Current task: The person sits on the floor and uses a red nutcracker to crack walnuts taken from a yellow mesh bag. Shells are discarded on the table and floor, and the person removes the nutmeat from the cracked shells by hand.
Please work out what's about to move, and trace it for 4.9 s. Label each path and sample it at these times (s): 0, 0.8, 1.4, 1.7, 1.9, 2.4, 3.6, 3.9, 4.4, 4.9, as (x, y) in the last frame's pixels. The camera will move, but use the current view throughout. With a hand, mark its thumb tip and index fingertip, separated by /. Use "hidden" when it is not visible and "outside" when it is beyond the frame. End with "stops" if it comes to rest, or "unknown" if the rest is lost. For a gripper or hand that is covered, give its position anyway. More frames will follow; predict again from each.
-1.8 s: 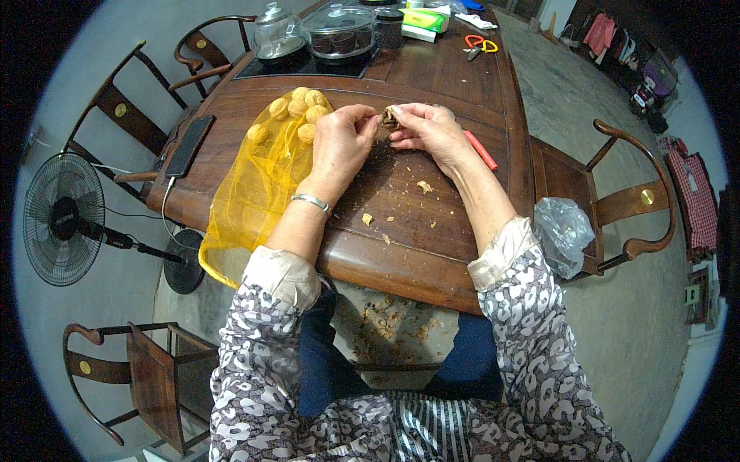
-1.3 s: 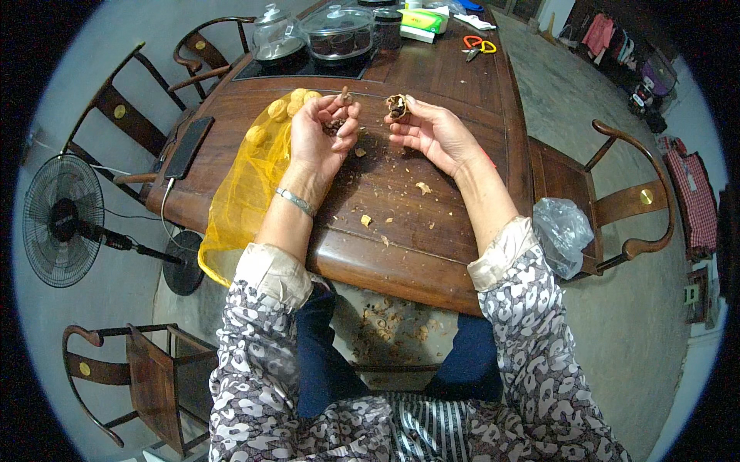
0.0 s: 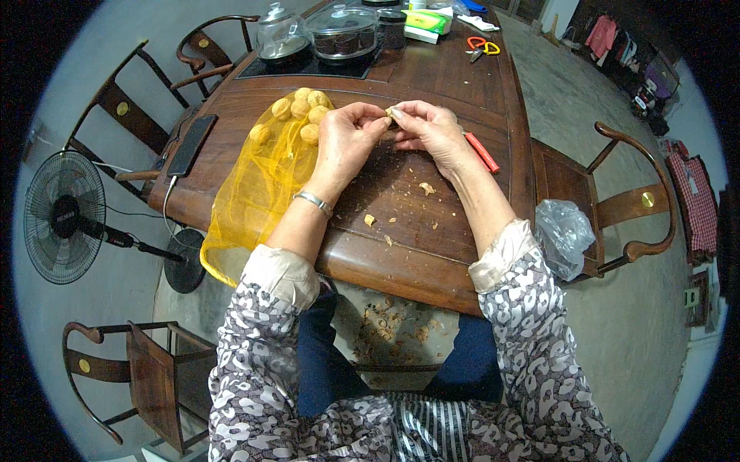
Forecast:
left hand: (387, 119)/(381, 119) (389, 119)/(383, 117) (393, 121)/(379, 114) (391, 116)/(386, 114) (387, 114)/(387, 113) (385, 114)/(380, 108) (383, 112)/(380, 109) (388, 110)/(387, 109) (343, 89)/(363, 105) (388, 111)/(385, 105)
right hand: (394, 111)/(391, 113) (399, 105)/(390, 105) (400, 104)/(387, 101) (398, 104)/(383, 105) (397, 105)/(381, 108) (403, 102)/(387, 106) (409, 96)/(394, 105) (411, 94)/(395, 103) (412, 93)/(396, 103) (402, 101)/(389, 107)

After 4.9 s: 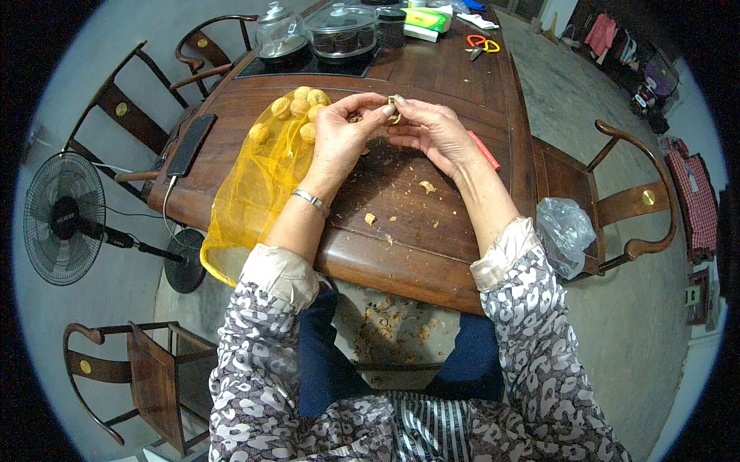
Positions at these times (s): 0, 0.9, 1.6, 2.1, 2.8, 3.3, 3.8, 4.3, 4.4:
left hand: (387, 109)/(385, 104) (372, 102)/(374, 105) (301, 104)/(294, 105) (351, 129)/(344, 123) (354, 110)/(358, 116) (370, 109)/(370, 121) (386, 127)/(380, 127) stops
right hand: (401, 100)/(388, 106) (402, 100)/(390, 103) (408, 97)/(395, 101) (409, 96)/(392, 96) (406, 100)/(389, 94) (396, 110)/(384, 105) stops

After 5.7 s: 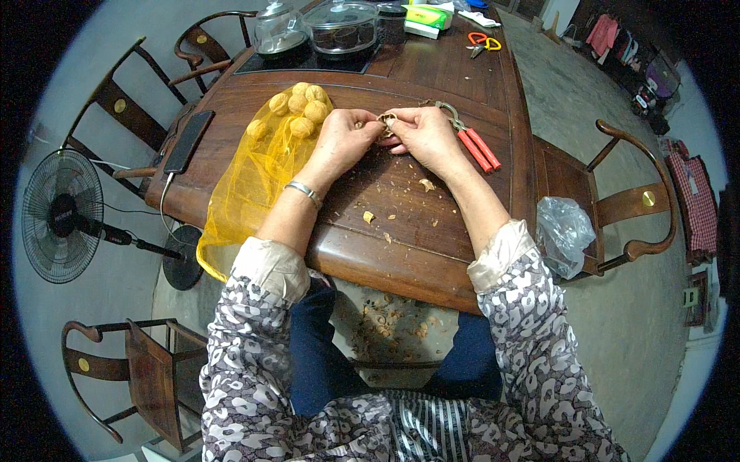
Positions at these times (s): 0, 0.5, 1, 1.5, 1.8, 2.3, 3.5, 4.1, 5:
cracked walnut shell: (387, 125) (392, 123) (391, 124) (382, 118) (399, 88) (372, 106) (397, 112) (375, 152) hidden
handful of walnut kernels: hidden hidden hidden hidden hidden (358, 131) hidden (305, 115) (320, 323)
left hand: (380, 123)/(377, 127) (384, 121)/(380, 125) (382, 121)/(378, 125) (374, 115)/(374, 117) (366, 103)/(374, 116) (360, 102)/(373, 112) (317, 90)/(329, 91) (292, 85)/(304, 82) (307, 287)/(321, 288)
right hand: (389, 121)/(381, 120) (391, 116)/(382, 117) (387, 119)/(380, 117) (390, 109)/(381, 104) (394, 100)/(392, 82) (382, 111)/(375, 88) (399, 104)/(394, 102) (393, 125)/(376, 117) (395, 301)/(374, 289)

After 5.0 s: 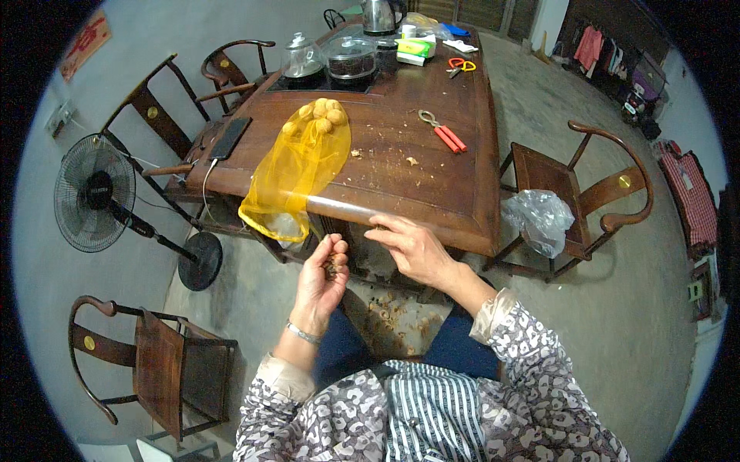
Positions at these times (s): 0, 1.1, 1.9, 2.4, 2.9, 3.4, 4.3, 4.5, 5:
handful of walnut kernels: (332, 267) (390, 304) (419, 295) (518, 273) (527, 247) (556, 225) hidden hidden hidden
left hand: (324, 236)/(334, 237) (360, 278)/(391, 257) (368, 243)/(394, 240) (377, 172)/(376, 167) (374, 186)/(374, 181) (370, 193)/(369, 188) (363, 223)/(361, 215) (275, 258)/(272, 254) (269, 239)/(273, 229)
right hand: (391, 246)/(374, 233) (432, 274)/(403, 262) (432, 269)/(417, 268) (525, 253)/(522, 254) (532, 238)/(531, 237) (568, 217)/(563, 219) (510, 171)/(504, 167) (382, 165)/(376, 158) (435, 150)/(424, 140)

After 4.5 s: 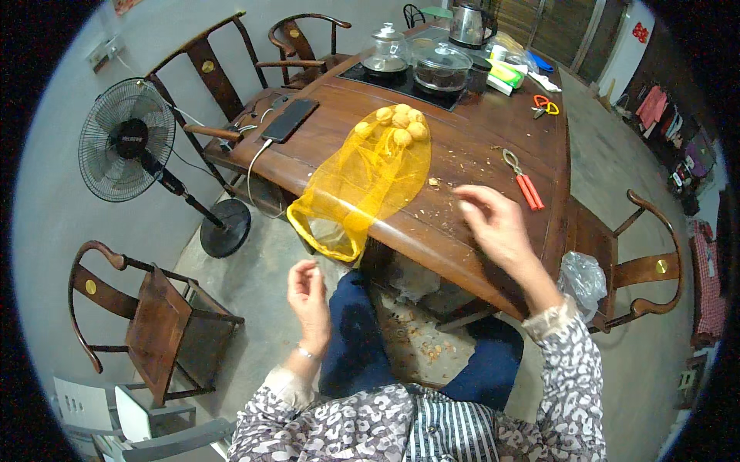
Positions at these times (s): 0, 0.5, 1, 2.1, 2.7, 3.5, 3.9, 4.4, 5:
yellow mesh bag of walnuts: (365, 179) (365, 182) (365, 183) (390, 171) (375, 179) (300, 221) (254, 291) (333, 258) (347, 260)
left hand: (317, 269)/(315, 263) (314, 244)/(319, 232) (339, 217)/(346, 212) (409, 183)/(408, 176) (415, 154)/(417, 126) (249, 188)/(266, 177) (271, 258)/(277, 269) (344, 241)/(343, 239) (357, 246)/(353, 243)
right hand: (465, 205)/(460, 194) (516, 200)/(507, 184) (473, 221)/(455, 209) (424, 199)/(424, 184) (402, 230)/(395, 221) (432, 186)/(424, 181) (435, 191)/(427, 186) (431, 198)/(423, 195) (433, 201)/(426, 196)

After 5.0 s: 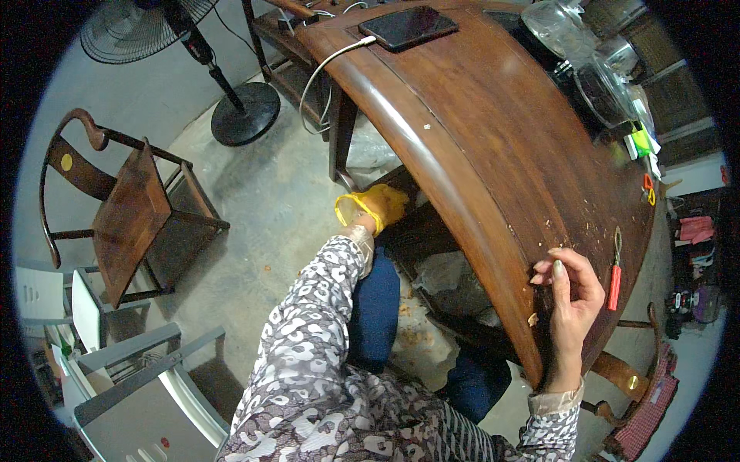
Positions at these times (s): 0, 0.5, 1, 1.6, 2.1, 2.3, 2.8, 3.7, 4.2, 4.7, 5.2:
yellow mesh bag of walnuts: (375, 208) (395, 199) (385, 199) stops
red-handled nutcracker: (615, 273) (615, 273) (615, 273) (607, 253) (565, 278) (516, 319) (434, 387) (434, 390) (425, 392) (415, 394) (412, 394)
whole walnut: hidden hidden hidden (425, 299) (420, 329) (409, 327) (417, 395) (412, 389) (418, 390) (418, 386) (411, 384)
left hand: (393, 198)/(389, 191) (405, 175)/(405, 159) (342, 183)/(347, 188) (450, 296)/(448, 295) (444, 328)/(445, 328) (429, 329)/(431, 328) (436, 405)/(436, 396) (415, 400)/(426, 376) (414, 399)/(423, 379) (414, 400)/(417, 381) (408, 398)/(418, 377)
right hand: (557, 264)/(553, 252) (556, 258)/(551, 248) (559, 253)/(556, 242) (599, 263)/(608, 262) (566, 306)/(571, 294) (528, 345)/(535, 335) (438, 409)/(440, 399) (430, 407)/(420, 404) (419, 409)/(418, 396) (412, 412)/(423, 393) (408, 414)/(417, 396)

